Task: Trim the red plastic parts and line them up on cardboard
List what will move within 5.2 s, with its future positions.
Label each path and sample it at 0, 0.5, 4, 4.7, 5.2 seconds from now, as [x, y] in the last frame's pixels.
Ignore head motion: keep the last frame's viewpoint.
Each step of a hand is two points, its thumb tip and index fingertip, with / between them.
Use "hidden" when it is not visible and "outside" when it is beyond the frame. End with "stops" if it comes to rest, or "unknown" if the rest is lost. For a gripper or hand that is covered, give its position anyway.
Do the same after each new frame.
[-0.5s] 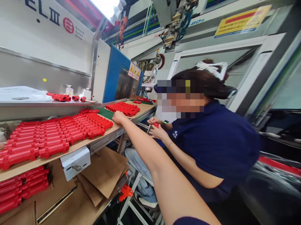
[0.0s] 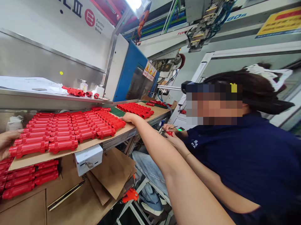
cardboard sheet with rows of red parts: [66, 131] [61, 133] hidden outside outside
red plastic part: hidden hidden [95, 108] [95, 109] [67, 111]

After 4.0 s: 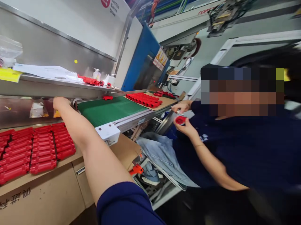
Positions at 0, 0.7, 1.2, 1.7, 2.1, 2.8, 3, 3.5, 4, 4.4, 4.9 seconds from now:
red plastic part: [108, 97] [108, 99] [90, 99] outside outside outside outside outside outside outside outside
cream and black utility knife: [81, 170] [81, 170] [81, 170] [81, 170] [80, 171] outside outside outside outside outside outside

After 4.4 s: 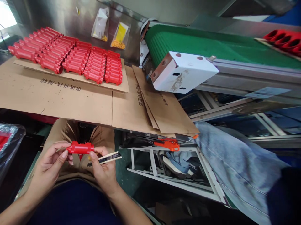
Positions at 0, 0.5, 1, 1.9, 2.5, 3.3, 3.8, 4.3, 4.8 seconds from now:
red plastic part: [80, 148] [72, 154] [69, 156] [68, 152] [61, 151] [62, 153] [62, 155] [63, 155] [64, 159]
cream and black utility knife: [104, 159] [99, 174] [104, 161] [91, 159] [97, 199] [92, 193] [96, 192] [107, 166] [97, 195]
left hand: [71, 152]/[70, 144] [75, 144]/[66, 149] [63, 156]/[73, 149] [63, 151]/[62, 131] [60, 142]/[64, 137] [61, 139]/[66, 138] [64, 140]/[67, 140] [65, 142]/[68, 141] [68, 145]/[72, 143]
right hand: [91, 152]/[90, 155] [82, 163]/[79, 163] [88, 155]/[82, 155] [74, 163]/[80, 174] [80, 182]/[73, 174] [71, 181]/[63, 173] [72, 180]/[63, 174] [86, 159]/[82, 155] [72, 186]/[62, 179]

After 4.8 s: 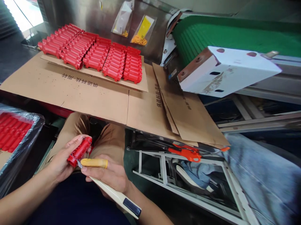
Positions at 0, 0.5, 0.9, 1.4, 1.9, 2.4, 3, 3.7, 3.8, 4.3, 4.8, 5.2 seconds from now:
cream and black utility knife: [111, 192] [112, 192] [94, 216] [116, 189] [116, 190] [117, 190] [111, 192] [125, 168] [125, 169] [124, 170] [125, 171] [127, 169]
left hand: [84, 139]/[87, 137] [86, 141]/[91, 142] [86, 140]/[90, 141] [77, 145]/[72, 140] [77, 146]/[73, 142] [77, 146]/[72, 142] [78, 143]/[72, 138] [75, 144]/[72, 136] stops
right hand: [87, 178]/[79, 170] [87, 180]/[81, 175] [77, 204]/[70, 195] [96, 167]/[94, 159] [96, 167]/[93, 159] [96, 169]/[94, 160] [94, 165]/[88, 159] [99, 158]/[96, 156] [99, 158]/[96, 157] [98, 159]/[95, 157] [99, 160]/[95, 159] [100, 160]/[97, 159]

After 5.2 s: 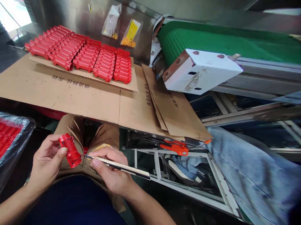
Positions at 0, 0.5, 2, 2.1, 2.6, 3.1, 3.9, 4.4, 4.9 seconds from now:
red plastic part: [70, 150] [70, 150] [68, 150] [68, 149] [71, 145] [68, 147] [71, 144] [75, 148] [76, 150]
cream and black utility knife: [119, 166] [117, 166] [114, 179] [113, 179] [114, 169] [113, 188] [101, 203] [107, 182] [108, 182]
left hand: [67, 146]/[65, 138] [67, 146]/[65, 138] [65, 147]/[60, 139] [65, 146]/[61, 138] [67, 136]/[67, 134] [66, 146]/[59, 139] [70, 139]/[65, 137] [77, 151]/[71, 146] [78, 153]/[74, 149]
right hand: [92, 160]/[89, 159] [91, 160]/[87, 159] [87, 169]/[85, 161] [86, 170]/[85, 160] [102, 185]/[93, 180] [89, 168]/[85, 159] [80, 183]/[74, 177] [86, 160]/[83, 152] [86, 161]/[81, 153]

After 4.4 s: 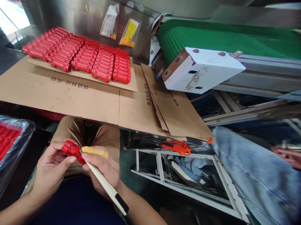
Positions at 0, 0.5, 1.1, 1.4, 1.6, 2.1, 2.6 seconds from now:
red plastic part: [74, 151] [75, 153] [74, 154] [74, 154] [74, 153] [78, 163] [69, 152]
cream and black utility knife: [106, 186] [108, 186] [109, 188] [108, 187] [102, 189] [123, 152] [115, 181]
left hand: [76, 154]/[70, 148] [77, 156]/[73, 152] [76, 156]/[72, 154] [76, 157]/[72, 154] [77, 156]/[72, 153] [77, 151]/[81, 143] [75, 153]/[74, 146]
right hand: [85, 163]/[82, 155] [85, 164]/[80, 156] [85, 167]/[81, 159] [85, 165]/[80, 159] [83, 166]/[78, 160] [97, 146]/[95, 147] [92, 162]/[88, 154]

